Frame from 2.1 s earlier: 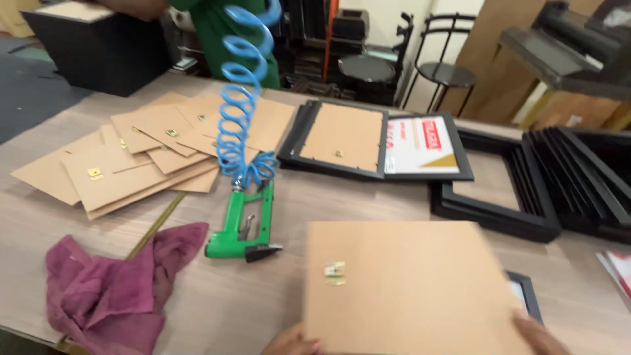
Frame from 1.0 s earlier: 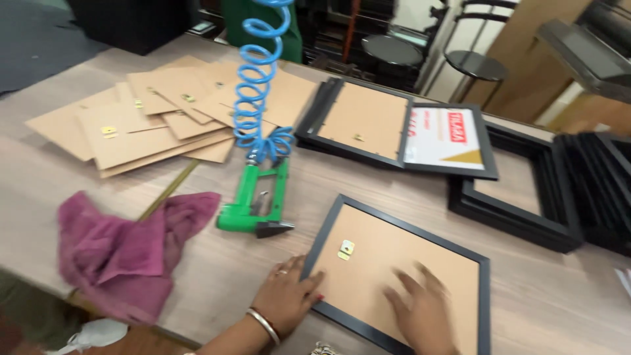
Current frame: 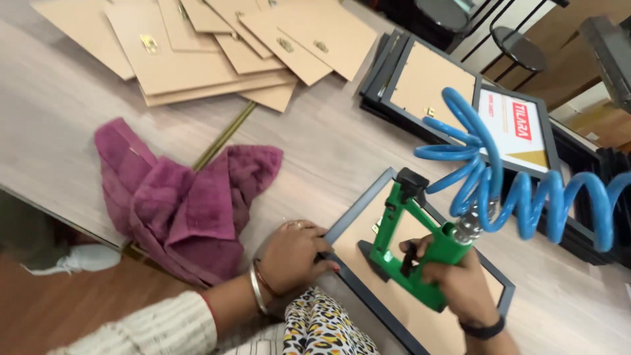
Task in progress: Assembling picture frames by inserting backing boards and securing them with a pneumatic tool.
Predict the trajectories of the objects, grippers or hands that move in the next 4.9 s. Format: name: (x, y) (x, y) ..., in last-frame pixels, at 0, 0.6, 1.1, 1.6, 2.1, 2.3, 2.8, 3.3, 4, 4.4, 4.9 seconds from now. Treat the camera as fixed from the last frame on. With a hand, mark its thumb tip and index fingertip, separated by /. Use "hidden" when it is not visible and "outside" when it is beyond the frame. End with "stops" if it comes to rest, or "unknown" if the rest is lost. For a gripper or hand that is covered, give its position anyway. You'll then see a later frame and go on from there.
green pneumatic nail gun: (414, 242) (433, 193) (460, 187) (430, 199) (464, 167) (464, 169) (463, 217) (454, 161) (466, 207) (429, 198) (463, 158)
blue coiled air hose: (513, 187) (514, 133) (563, 135) (503, 136) (549, 105) (572, 104) (582, 173) (566, 98) (561, 159) (528, 145) (562, 90)
black picture frame: (414, 271) (404, 278) (421, 239) (419, 242) (420, 254) (416, 246) (422, 239) (421, 253) (405, 248) (414, 253) (399, 252)
brown backing board with hanger: (414, 274) (404, 278) (416, 239) (419, 247) (420, 254) (417, 246) (413, 234) (416, 253) (399, 248) (410, 262) (400, 252)
left hand: (336, 269)/(330, 253) (328, 250)/(339, 236) (372, 297)/(366, 286) (360, 293)/(369, 278) (357, 296)/(360, 293) (348, 243)/(369, 239) (403, 290)/(407, 287) (405, 312)/(415, 309) (393, 312)/(396, 307) (349, 303)/(359, 286) (341, 307)/(351, 292)
right hand: (424, 274)/(420, 252) (439, 221)/(437, 202) (457, 229)/(464, 214) (429, 257)/(431, 236) (464, 196)/(466, 180) (464, 190)/(467, 177) (462, 243)/(466, 229) (444, 195)/(447, 181) (445, 243)/(452, 230) (412, 235)/(418, 220) (459, 175)/(463, 165)

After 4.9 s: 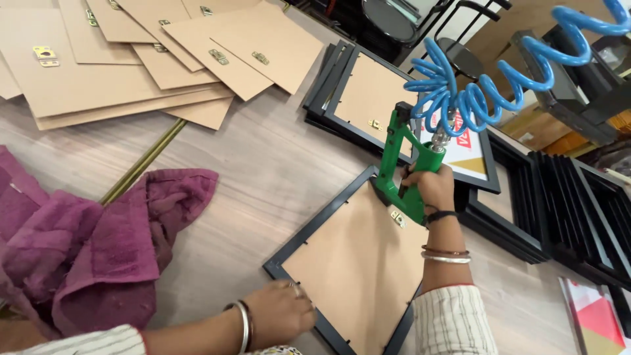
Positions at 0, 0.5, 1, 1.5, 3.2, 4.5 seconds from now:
green pneumatic nail gun: (404, 166) (426, 185) (502, 337) (357, 245) stops
blue coiled air hose: (488, 94) (546, 108) (566, 236) (295, 153) stops
black picture frame: (355, 266) (349, 258) (314, 239) (307, 237) (400, 104) (400, 104)
brown backing board with hanger: (355, 266) (347, 258) (313, 239) (307, 237) hidden hidden
black picture frame: (503, 192) (503, 192) (503, 192) (503, 192) (503, 192) (433, 308)
left hand: (301, 333)/(311, 314) (299, 313)/(304, 295) (263, 244)/(254, 203) (263, 209)/(228, 188) unknown
right hand: (408, 180)/(410, 170) (428, 196)/(428, 188) (469, 333)/(494, 336) (400, 278)/(381, 266) unknown

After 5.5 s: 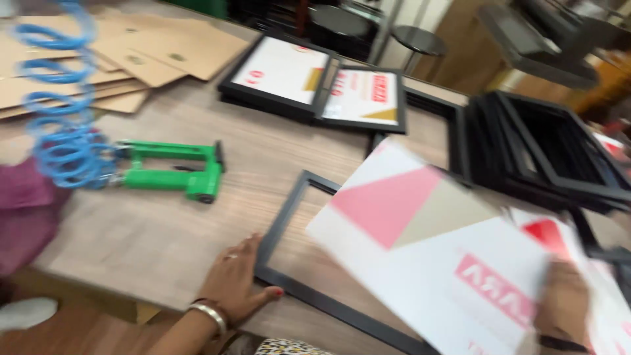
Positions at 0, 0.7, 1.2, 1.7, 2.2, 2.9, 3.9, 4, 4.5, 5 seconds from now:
green pneumatic nail gun: (175, 170) (175, 170) (175, 170) (175, 170) (175, 170) (175, 170) (266, 223) (256, 222) (271, 172) (272, 192)
blue coiled air hose: (57, 108) (57, 108) (57, 108) (57, 108) (57, 108) (57, 108) (263, 126) (254, 134) (269, 77) (272, 97)
black picture frame: (355, 271) (362, 251) (382, 231) (372, 235) (353, 243) (343, 230) (286, 254) (282, 257) (270, 256) (288, 230)
clear sheet with printed film: (434, 251) (365, 249) (382, 231) (372, 222) (354, 204) hidden hidden hidden hidden hidden
brown backing board with hanger: (143, 54) (143, 54) (179, 68) (154, 69) (353, 257) (341, 228) (287, 258) (283, 260) (269, 256) (282, 234)
left hand: (282, 288)/(255, 227) (274, 286)/(269, 246) (211, 98)/(205, 94) (176, 93)/(176, 85) (259, 288)/(259, 289) (284, 258)/(285, 230) (246, 284)/(219, 240) (243, 288)/(219, 249) (241, 298)/(224, 265) (266, 284)/(265, 269)
right hand: (535, 271)/(535, 265) (446, 230)/(453, 236) unknown

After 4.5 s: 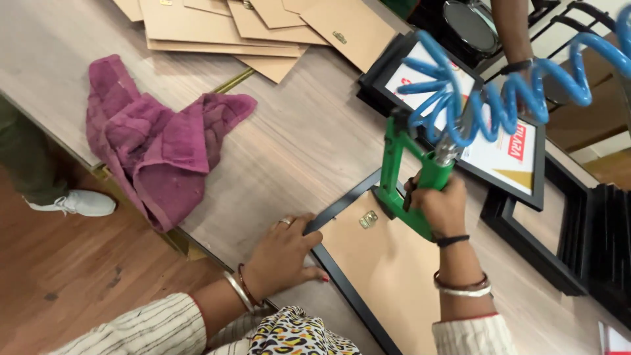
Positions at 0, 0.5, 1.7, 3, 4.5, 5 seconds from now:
green pneumatic nail gun: (409, 177) (422, 197) (484, 160) (473, 147) (450, 120) hidden
blue coiled air hose: (498, 99) (523, 135) (559, 95) (601, 79) (550, 49) hidden
black picture frame: (394, 266) (410, 245) (414, 211) (405, 237) (376, 211) (386, 130)
brown backing board with hanger: (394, 266) (408, 241) (424, 206) (408, 231) (376, 209) (386, 129)
left hand: (325, 276)/(318, 239) (347, 271)/(347, 255) (348, 276)/(357, 244) (353, 264)/(360, 235) (325, 266)/(335, 242) (353, 174)/(363, 174)
right hand: (415, 198)/(414, 184) (418, 236)/(421, 217) (453, 188)/(456, 181) (458, 188)/(463, 178) (452, 163)/(457, 152) unknown

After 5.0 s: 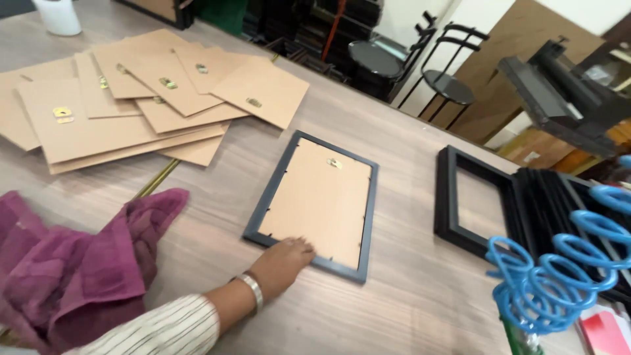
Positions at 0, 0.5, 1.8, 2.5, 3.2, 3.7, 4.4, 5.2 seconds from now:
black picture frame: (315, 202) (343, 124) stops
brown backing board with hanger: (315, 202) (343, 124) stops
black picture frame: (481, 205) (481, 205) (489, 203) (499, 308) (386, 340) outside (431, 347) (410, 326)
clear sheet with printed film: (603, 333) (603, 333) (603, 333) (603, 333) outside (510, 307) (421, 338) (399, 318)
left hand: (301, 257)/(311, 252) (287, 240)/(250, 221) (288, 277)/(262, 244) (369, 264)/(358, 279) (284, 317)/(280, 321) (303, 310)/(303, 296) (314, 321)/(315, 304) (328, 333)/(310, 321)

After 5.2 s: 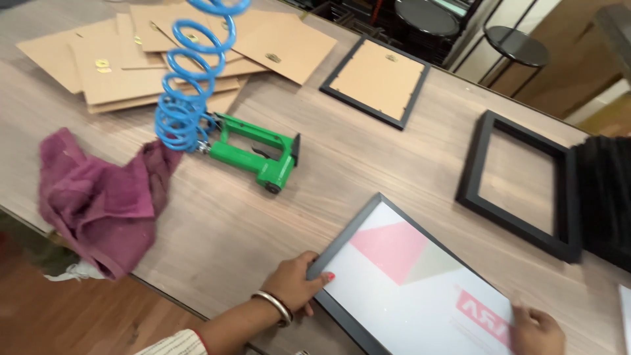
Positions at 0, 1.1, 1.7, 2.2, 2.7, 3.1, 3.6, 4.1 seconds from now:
black picture frame: (414, 286) (408, 289) (408, 289) (408, 289) (404, 281) (397, 251) (380, 219) (392, 281)
clear sheet with printed film: (414, 286) (410, 229) (410, 229) (410, 229) (357, 208) (336, 180) hidden hidden
brown backing board with hanger: hidden (262, 87) (406, 299) (430, 319) (412, 285) (401, 250) (383, 218) (396, 281)
left hand: (332, 276)/(321, 265) (245, 102)/(240, 106) outside outside (349, 311)/(365, 275) (341, 277)/(351, 237) (335, 280)/(346, 234) (319, 353)/(345, 318)
right hand: (516, 301)/(524, 315) (493, 340)/(507, 338) outside unknown

